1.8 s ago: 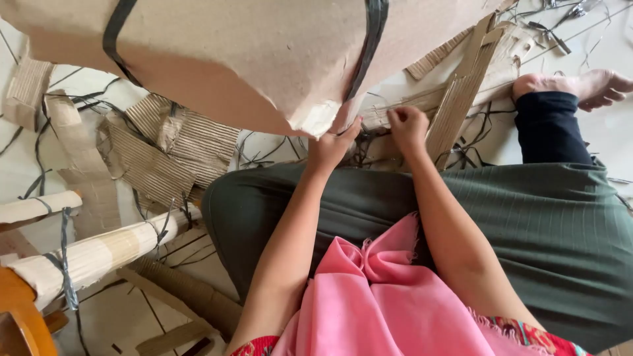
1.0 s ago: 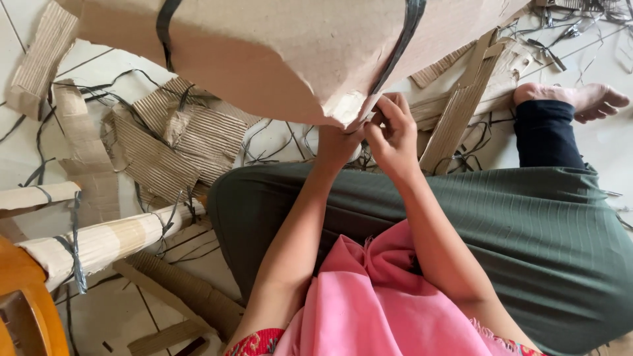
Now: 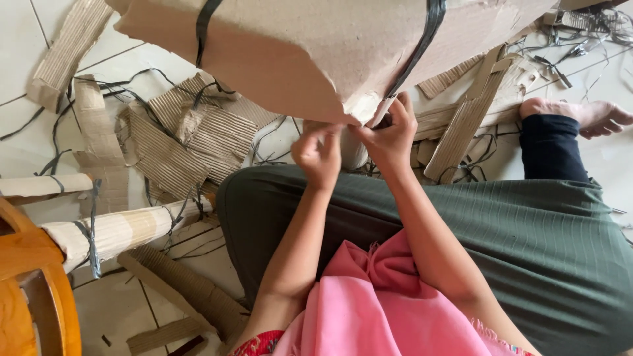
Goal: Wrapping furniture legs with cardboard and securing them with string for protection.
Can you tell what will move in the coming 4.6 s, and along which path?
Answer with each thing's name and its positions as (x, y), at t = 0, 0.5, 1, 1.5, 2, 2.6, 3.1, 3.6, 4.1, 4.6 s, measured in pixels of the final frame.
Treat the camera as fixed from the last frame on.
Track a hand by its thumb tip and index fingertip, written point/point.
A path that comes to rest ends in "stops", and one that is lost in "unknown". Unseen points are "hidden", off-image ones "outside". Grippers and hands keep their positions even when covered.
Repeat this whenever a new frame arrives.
black plastic string: (377, 123) (386, 114) (397, 121) (386, 120) (368, 133) (358, 130) (358, 127) (372, 135) (374, 134) (375, 130)
left hand: (338, 117)/(339, 125) (369, 120)/(389, 118) (385, 117)/(404, 115) (377, 122)/(393, 122) (359, 125)/(359, 124) (345, 112)/(338, 102) (342, 111)/(337, 105) (366, 139)/(371, 147) (371, 137)/(366, 139) (355, 134)/(351, 140)
right hand: (360, 116)/(374, 105) (403, 112)/(398, 109) (401, 134)/(394, 132) (397, 118)/(393, 118) (394, 134)/(376, 131) (377, 131)/(366, 125) (377, 128)/(364, 129) (376, 134)/(381, 127) (390, 121)/(383, 129) (398, 101)/(412, 121)

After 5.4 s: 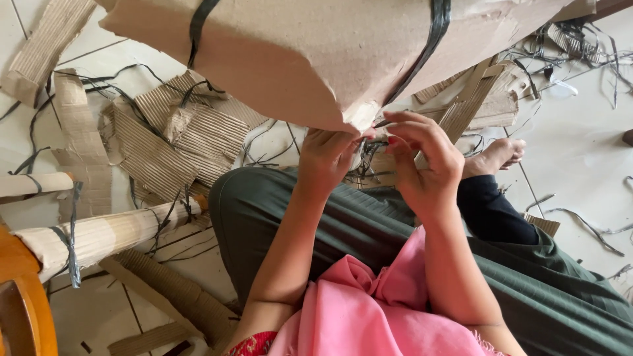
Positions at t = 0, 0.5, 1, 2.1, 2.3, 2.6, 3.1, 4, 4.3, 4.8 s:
black plastic string: (376, 131) (356, 138) (360, 139) (361, 142) (360, 141) (362, 137) (370, 129) (365, 137) (378, 134) (374, 135)
left hand: (364, 132)/(363, 134) (348, 126)/(348, 126) (363, 140)/(354, 128) (361, 137)/(337, 129) (358, 135)/(333, 131) (359, 134)/(339, 141) (343, 127)/(327, 136) (348, 171)/(339, 165) (335, 152)/(330, 150) (323, 139)/(322, 152)
right hand: (394, 132)/(388, 131) (373, 131)/(370, 133) (368, 139)/(369, 133) (361, 137)/(362, 134) (366, 138)/(366, 134) (371, 134)/(367, 134) (384, 120)/(381, 125) (373, 125)/(374, 124) (416, 115)/(408, 109) (383, 124)/(381, 127)

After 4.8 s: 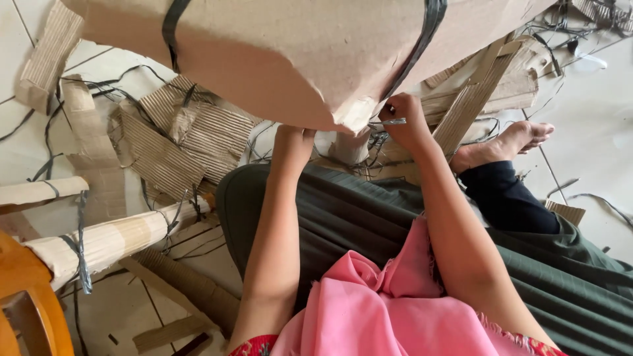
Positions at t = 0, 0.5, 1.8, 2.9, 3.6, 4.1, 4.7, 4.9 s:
black plastic string: (378, 123) (367, 132) (365, 139) (349, 134) (350, 140) (346, 150) (350, 150) (351, 157)
left hand: (323, 130)/(323, 144) (355, 155)/(344, 156) (355, 143)/(367, 148) (347, 130)/(341, 129) (338, 137)/(340, 141) (343, 147)/(341, 157) (345, 142)/(341, 145) (342, 140)/(340, 144)
right hand: (388, 110)/(386, 114) (373, 135)/(374, 133) (372, 136)/(369, 136) (362, 139)/(350, 142) (365, 143)/(359, 145) (360, 147)/(355, 144) (356, 156)/(355, 159) (358, 154)/(360, 158)

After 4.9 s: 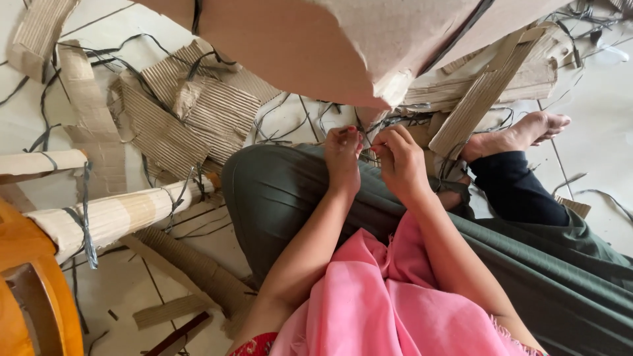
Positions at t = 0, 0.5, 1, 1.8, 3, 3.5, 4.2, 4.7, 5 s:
black plastic string: (365, 144) (365, 128) (358, 121) (371, 128) (361, 119) (359, 117) (363, 121) (362, 126) (357, 127)
left hand: (355, 127)/(353, 130) (345, 119)/(343, 122) (353, 121)/(349, 125) (363, 124)/(367, 125) (363, 120)/(356, 122) (358, 119)/(349, 117) (357, 126)/(344, 129) (360, 130)/(347, 118) (354, 129)/(342, 125)
right hand: (373, 142)/(376, 146) (372, 146)/(372, 148) (377, 132)/(376, 135) (375, 138)/(376, 143) (374, 124)/(363, 127) (375, 125)/(361, 126) (371, 121)/(364, 124) (369, 131)/(368, 128) (368, 135)/(366, 129)

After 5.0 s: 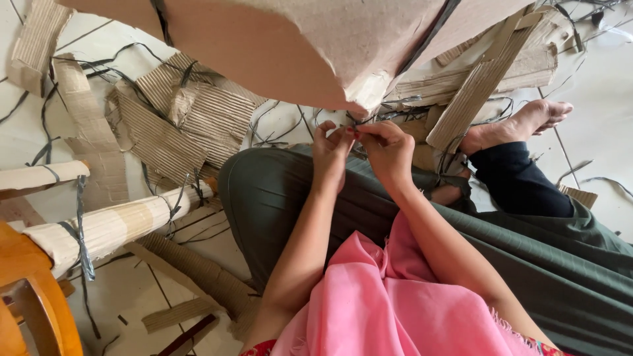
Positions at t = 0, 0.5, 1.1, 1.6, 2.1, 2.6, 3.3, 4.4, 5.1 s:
black plastic string: (352, 127) (356, 121) (362, 121) (376, 118) (362, 121) (362, 121) (380, 118) (372, 142) (367, 144)
left hand: (350, 128)/(337, 124) (341, 120)/(329, 129) (349, 140)/(330, 133) (343, 134)/(332, 128) (336, 132)/(331, 122) (337, 135)/(330, 120) (336, 125)/(342, 125) (370, 151)/(372, 154) (361, 154)/(362, 147)
right hand: (363, 134)/(360, 129) (372, 125)/(391, 131) (381, 137)/(390, 142) (436, 108)/(437, 114) (397, 180)/(403, 181) (432, 179)/(436, 182) (391, 105)/(390, 104) (375, 157)/(377, 158) (371, 150)/(372, 146)

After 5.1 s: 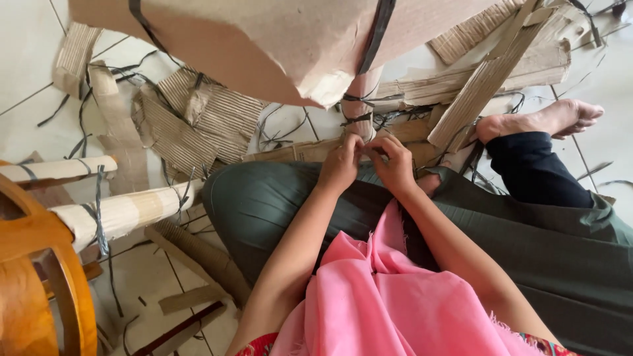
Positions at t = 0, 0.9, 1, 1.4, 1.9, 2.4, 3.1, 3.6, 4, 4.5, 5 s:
left hand: (360, 151)/(360, 145) (347, 135)/(338, 138) (362, 149)/(364, 155) (332, 143)/(339, 141) (354, 149)/(357, 151) (370, 142)/(369, 144) (370, 143)/(366, 145) (376, 142)/(372, 148) (376, 143)/(374, 146) (374, 143)/(372, 145) (373, 143)/(369, 148)
right hand: (368, 147)/(368, 143) (365, 154)/(362, 155) (366, 155)/(362, 156) (379, 145)/(375, 148) (383, 125)/(382, 126) (379, 152)/(376, 148) (368, 151)/(368, 150) (374, 152)/(376, 150) (379, 142)/(384, 129) (378, 141)/(380, 135) (376, 147)/(372, 145)

